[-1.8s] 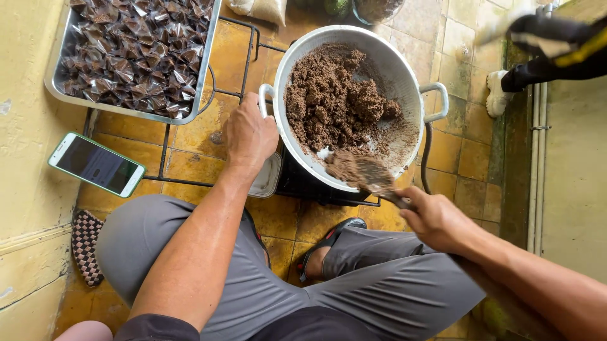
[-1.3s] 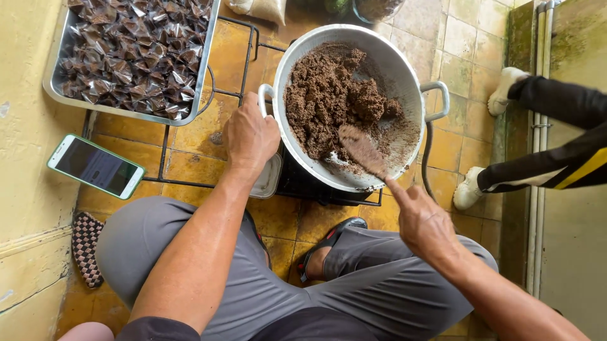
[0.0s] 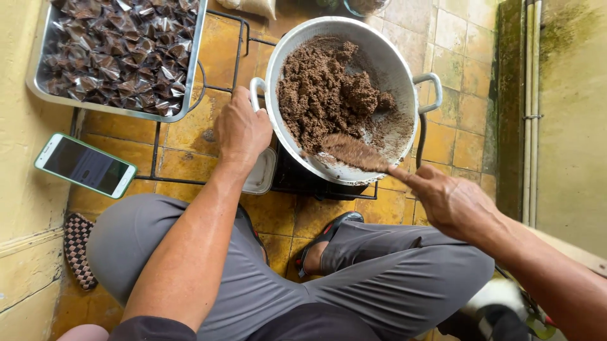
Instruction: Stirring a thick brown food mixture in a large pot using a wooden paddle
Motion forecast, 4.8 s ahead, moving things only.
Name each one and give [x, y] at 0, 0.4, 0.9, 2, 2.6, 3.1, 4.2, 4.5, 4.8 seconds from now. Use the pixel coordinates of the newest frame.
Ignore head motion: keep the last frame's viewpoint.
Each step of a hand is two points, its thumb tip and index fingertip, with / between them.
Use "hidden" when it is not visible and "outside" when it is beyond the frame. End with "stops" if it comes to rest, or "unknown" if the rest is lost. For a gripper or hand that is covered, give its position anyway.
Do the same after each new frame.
long wooden paddle: [432, 187] [400, 196] [408, 168] [398, 127] [412, 150] [429, 176] [401, 123] [406, 165] [382, 120]
right hand: [417, 187]/[390, 168] [385, 191]/[357, 168] [399, 161]/[390, 140] [374, 116]/[368, 101] [384, 139]/[374, 124] [403, 166]/[391, 153] [378, 110]/[366, 98] [388, 148]/[372, 139] [362, 107]/[354, 91]

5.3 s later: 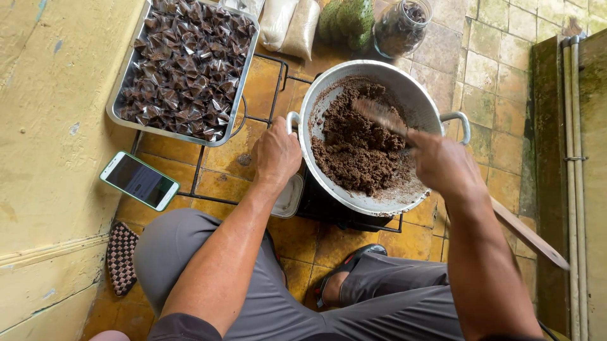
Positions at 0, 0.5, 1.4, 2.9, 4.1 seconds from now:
long wooden paddle: [444, 166] [454, 200] [423, 221] [420, 200] [423, 177]
left hand: [294, 135]/[288, 134] [293, 136]/[288, 133] [293, 136]/[287, 117] stops
right hand: [418, 154]/[409, 145] [425, 186]/[412, 174] [391, 194]/[384, 182] [397, 178]/[386, 161] [405, 157]/[393, 147]

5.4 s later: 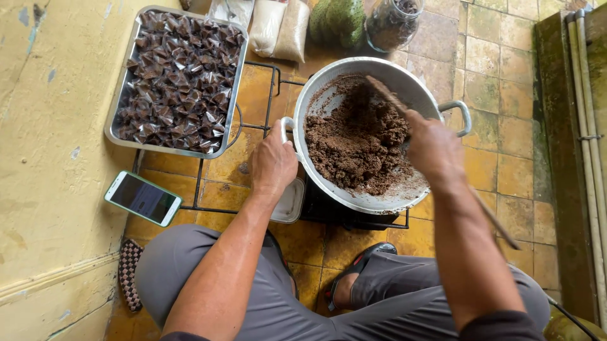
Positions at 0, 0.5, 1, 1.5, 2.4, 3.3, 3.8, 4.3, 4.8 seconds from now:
long wooden paddle: [433, 150] [420, 157] [437, 192] [445, 198] [454, 202] [503, 204] [471, 177] [498, 186] [472, 187]
right hand: [414, 134]/[404, 121] [404, 137]/[397, 123] [414, 170]/[389, 153] [417, 180]/[398, 167] [421, 182]/[390, 165] [477, 193]/[454, 177] [440, 158]/[436, 154] [458, 166]/[456, 156] [429, 171]/[426, 171]

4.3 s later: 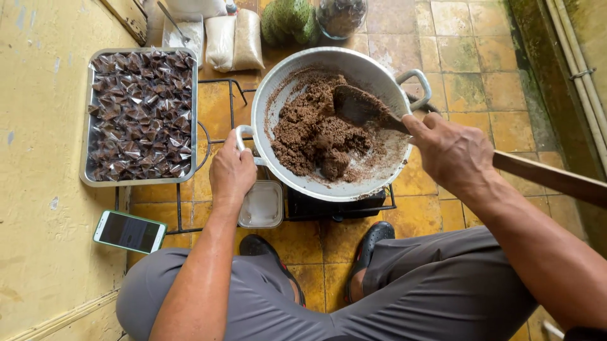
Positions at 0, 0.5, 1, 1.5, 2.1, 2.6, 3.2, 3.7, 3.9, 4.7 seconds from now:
long wooden paddle: [455, 147] [437, 153] [430, 132] [457, 157] [434, 128] [454, 139] [442, 149] [431, 144] [436, 138] [448, 132]
left hand: [246, 152]/[236, 130] [247, 152]/[237, 129] [244, 152]/[244, 136] [244, 153]/[247, 135] [246, 154]/[235, 133] stops
right hand: [413, 135]/[409, 126] [391, 147]/[390, 147] [393, 117]/[397, 128] [423, 159]/[429, 150] [398, 109]/[402, 121] [411, 123]/[418, 130] [393, 134]/[399, 144] [384, 128]/[392, 137] [393, 121]/[401, 127] [397, 115]/[402, 128]

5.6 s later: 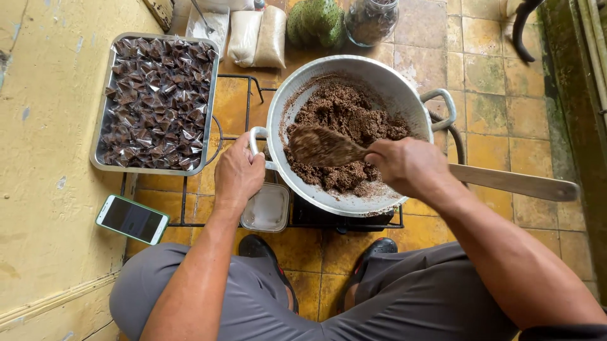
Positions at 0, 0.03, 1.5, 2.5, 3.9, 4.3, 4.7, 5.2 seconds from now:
long wooden paddle: [427, 168] [422, 167] [438, 158] [484, 167] [452, 167] [460, 164] [462, 160] [460, 131]
left hand: [259, 157]/[250, 135] [259, 157]/[249, 135] [253, 158]/[258, 151] [257, 155]/[248, 136] [257, 157]/[246, 137] [258, 157]/[248, 136] [256, 157]/[247, 136] [252, 157]/[255, 156]
right hand: [372, 155]/[377, 164] [369, 155]/[373, 163] [384, 135]/[403, 154] [430, 148]/[434, 156] [400, 153]/[408, 166] [415, 138]/[412, 150] [410, 143]/[414, 150] [410, 114]/[428, 126]

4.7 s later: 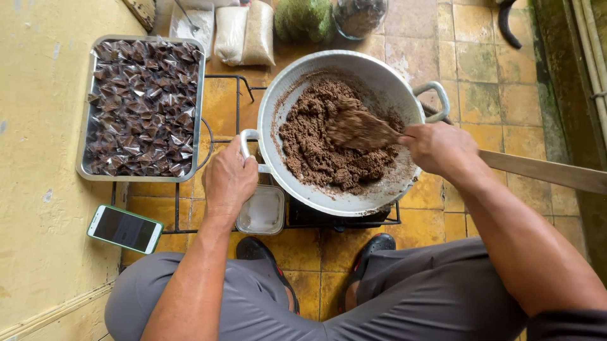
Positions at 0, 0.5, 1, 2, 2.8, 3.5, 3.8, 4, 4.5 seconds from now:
long wooden paddle: [457, 153] [454, 123] [465, 148] [449, 150] [451, 158] [426, 145] [486, 158] [501, 170] [440, 151]
left hand: [248, 160]/[238, 138] [245, 160]/[248, 158] [245, 162]/[250, 151] [251, 160]/[238, 138] [246, 162]/[238, 141] [245, 161]/[248, 163] [246, 160]/[241, 167] [245, 161]/[242, 163] [248, 161]/[239, 139]
right hand: [404, 138]/[409, 145] [403, 108]/[422, 119] [406, 142]/[426, 149] [401, 132]/[413, 138] [401, 143]/[408, 156] [374, 129]/[387, 143] [431, 139]/[452, 157] [460, 158]/[474, 174] [391, 128]/[396, 139]

